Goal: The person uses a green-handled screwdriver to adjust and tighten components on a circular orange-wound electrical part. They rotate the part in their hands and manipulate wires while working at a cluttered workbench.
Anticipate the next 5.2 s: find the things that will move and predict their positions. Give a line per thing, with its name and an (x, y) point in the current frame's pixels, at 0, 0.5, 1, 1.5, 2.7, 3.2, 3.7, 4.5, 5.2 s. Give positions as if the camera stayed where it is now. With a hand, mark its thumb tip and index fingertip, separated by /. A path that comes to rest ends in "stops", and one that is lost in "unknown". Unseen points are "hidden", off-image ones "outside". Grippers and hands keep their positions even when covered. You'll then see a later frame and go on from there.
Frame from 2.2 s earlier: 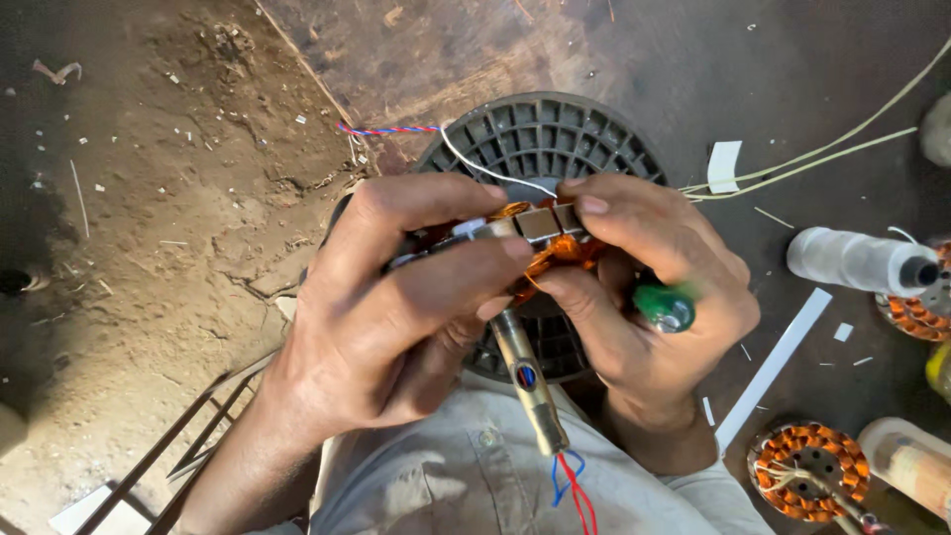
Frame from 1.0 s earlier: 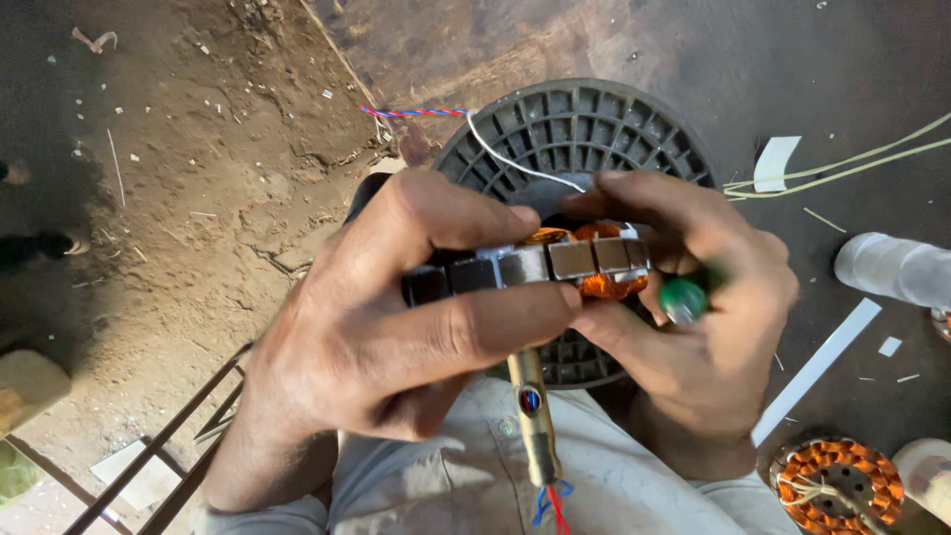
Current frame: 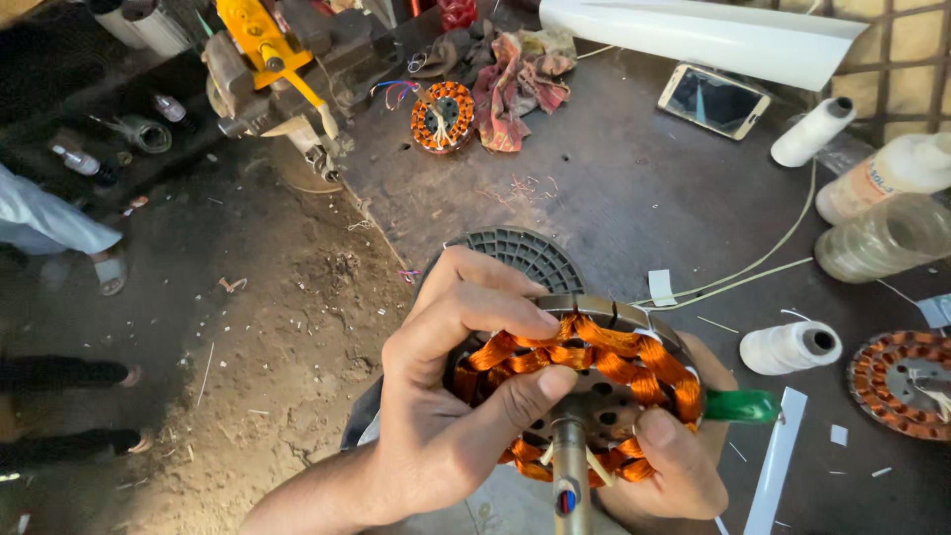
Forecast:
copper-wound fan stator with metal shaft: (572, 386) (599, 406) (615, 435) (605, 438) (557, 433) (565, 430) (553, 444) (562, 443) (540, 450)
green-handled screwdriver: (722, 406) (753, 440) (762, 455) (728, 428) (708, 412) (731, 412) (714, 444) (728, 440) (695, 424)
left hand: (562, 376)/(541, 343) (596, 410)/(574, 375) (606, 460)/(593, 438) (607, 487)/(603, 436) (502, 429)/(530, 379) (494, 455)/(506, 431) (488, 459)/(510, 429) (489, 484)/(510, 439) (507, 514)/(503, 473)
right hand: (661, 404)/(656, 343) (692, 452)/(662, 356) (698, 475)/(698, 374) (661, 430)/(699, 353) (658, 441)/(599, 365) (685, 434)/(633, 384) (670, 463)/(622, 398) (682, 451)/(666, 413) (642, 466)/(606, 382)

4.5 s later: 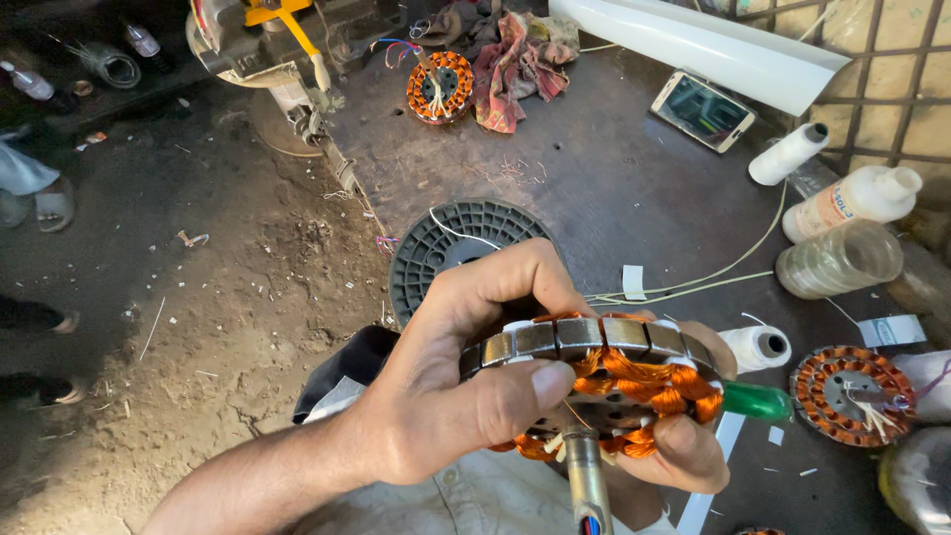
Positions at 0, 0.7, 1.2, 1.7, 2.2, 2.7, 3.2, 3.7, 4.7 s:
copper-wound fan stator with metal shaft: (590, 380) (571, 382) (469, 317) (477, 323) (473, 333) (477, 342) (470, 320) (471, 317) (467, 327)
green-handled screwdriver: (740, 400) (719, 375) (556, 319) (549, 312) (544, 320) (546, 323) (644, 282) (646, 308) (565, 259)
left hand: (550, 382)/(563, 351) (558, 422)/(553, 383) (465, 329)/(467, 308) (472, 334)/(476, 290) (481, 346)/(469, 315) (485, 352)/(472, 322) (477, 338)/(467, 306) (481, 334)/(474, 300) (479, 352)/(479, 305)
right hand: (691, 410)/(681, 372) (660, 415)/(629, 334) (513, 333)/(504, 281) (520, 334)/(505, 289) (544, 342)/(505, 292) (555, 349)/(508, 290) (621, 301)/(609, 279) (778, 319)/(648, 329) (620, 267)/(530, 293)

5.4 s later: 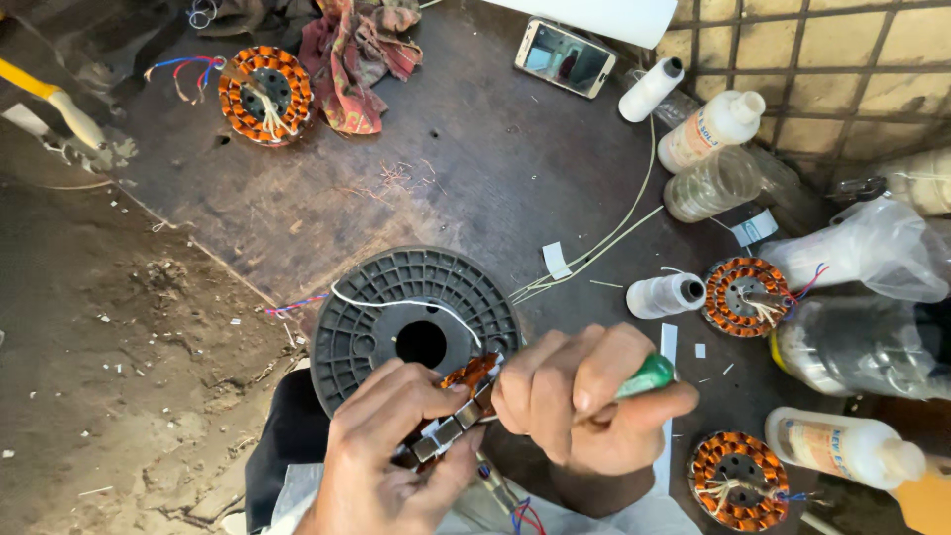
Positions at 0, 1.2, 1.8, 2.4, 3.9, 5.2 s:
copper-wound fan stator with metal shaft: (452, 416) (430, 388) (427, 381) (431, 382) (437, 377) (439, 378)
green-handled screwdriver: (617, 389) (646, 412) (652, 410) (660, 411) (669, 418) (682, 425)
left hand: (468, 439)/(455, 401) (445, 408)/(433, 371) (438, 407)/(436, 365) (438, 413)/(438, 367) (445, 412)/(443, 362) (448, 408)/(443, 359)
right hand: (699, 405)/(591, 410) (665, 436)/(705, 384) (680, 443)/(676, 403) (704, 437)/(663, 381) (733, 457)/(695, 385) (746, 461)/(693, 393)

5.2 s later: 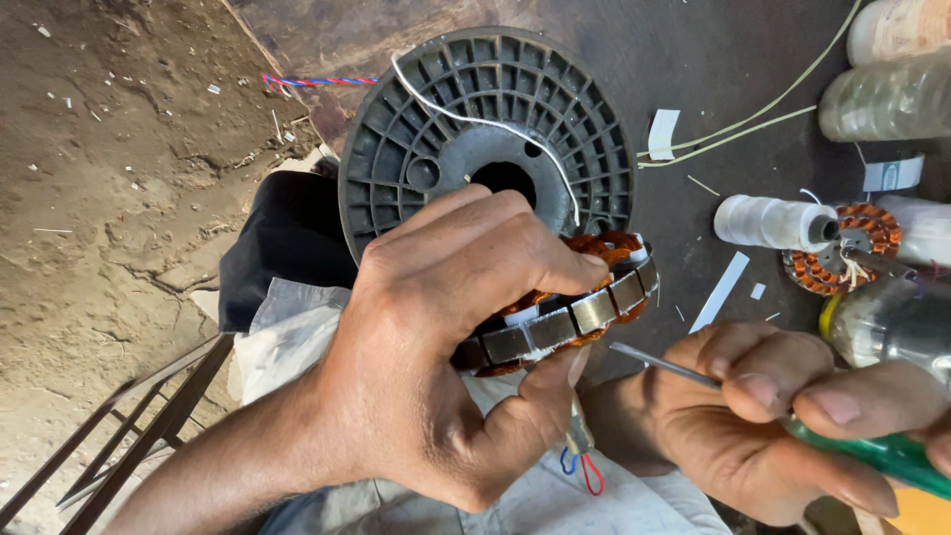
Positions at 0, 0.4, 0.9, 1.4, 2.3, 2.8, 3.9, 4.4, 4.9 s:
green-handled screwdriver: (814, 435) (808, 440) (803, 427) (797, 312) (795, 324) (804, 388) (791, 465) (802, 458) (785, 498)
left hand: (543, 357)/(576, 285) (530, 375)/(579, 296) (521, 381)/(566, 300) (509, 396)/(565, 293) (512, 379)/(551, 283) (525, 397)/(561, 297) (517, 421)/(578, 303) (514, 420)/(578, 305) (510, 432)/(582, 304)
right hand: (891, 514)/(868, 413) (883, 530)/(928, 431) (884, 500)/(921, 426) (825, 341)/(832, 310) (861, 350)/(834, 323) (882, 454)/(838, 389) outside/(827, 432) (862, 527)/(816, 415) outside/(805, 447)

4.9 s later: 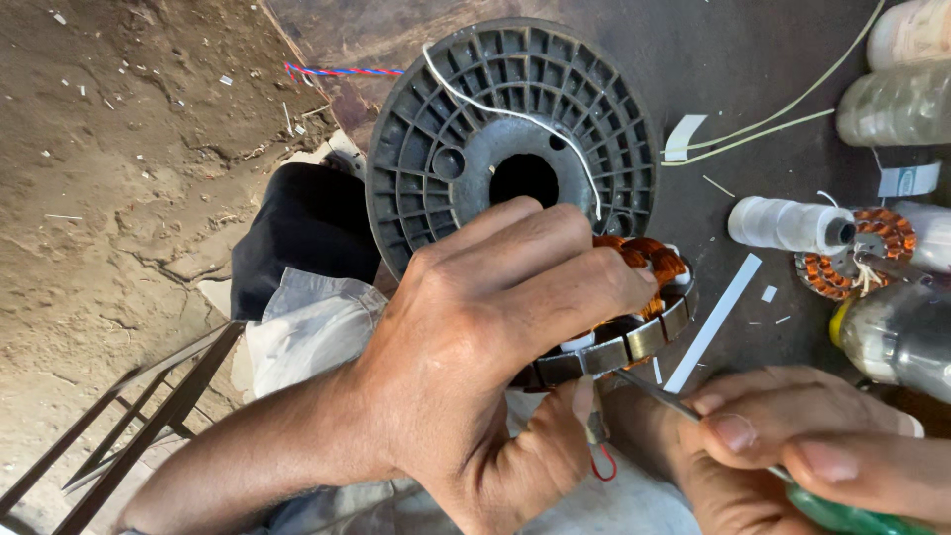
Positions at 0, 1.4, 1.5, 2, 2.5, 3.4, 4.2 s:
copper-wound fan stator with metal shaft: (594, 318) (616, 323) (615, 323) (604, 324) (608, 325) (604, 334) (604, 333)
green-handled screwdriver: (810, 498) (746, 417) (777, 440) hidden hidden hidden (738, 479)
left hand: (546, 421)/(625, 297) (581, 412)/(645, 295) (579, 411)/(650, 290) (598, 432)/(645, 310) (627, 423)/(648, 304) (631, 393)/(646, 309) (606, 399)/(640, 317)
right hand: outside/(831, 448) (820, 488)/(832, 466) (865, 495)/(891, 491) (609, 421)/(642, 419) (598, 409)/(637, 411) (628, 437)/(700, 415) (628, 404)/(693, 399)

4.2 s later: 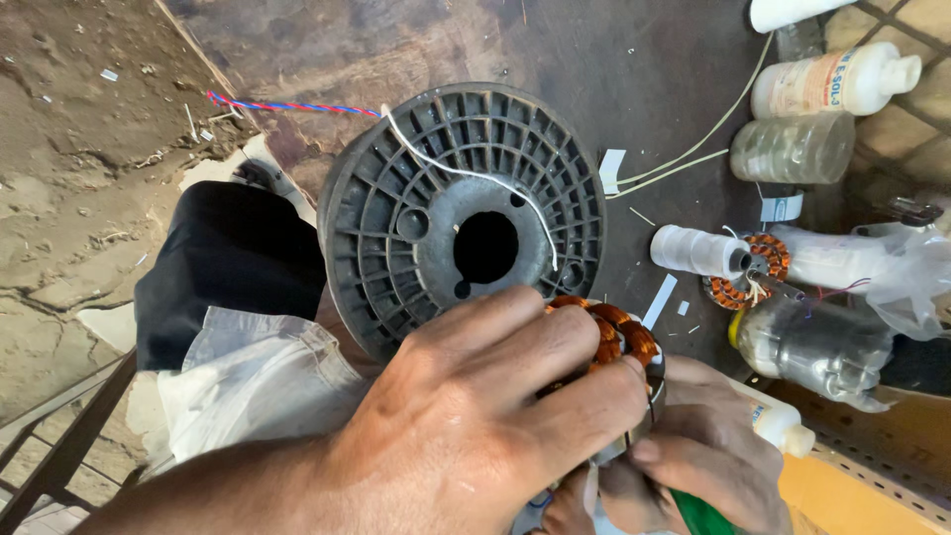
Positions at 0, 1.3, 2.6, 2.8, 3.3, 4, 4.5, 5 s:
copper-wound fan stator with metal shaft: (572, 394) outside outside outside outside outside outside outside
green-handled screwdriver: (695, 513) (873, 530) outside outside outside outside outside outside
left hand: (591, 470)/(616, 394) outside outside outside outside outside outside outside
right hand: (592, 449)/(652, 444) (779, 511)/(799, 413) outside outside outside outside outside outside

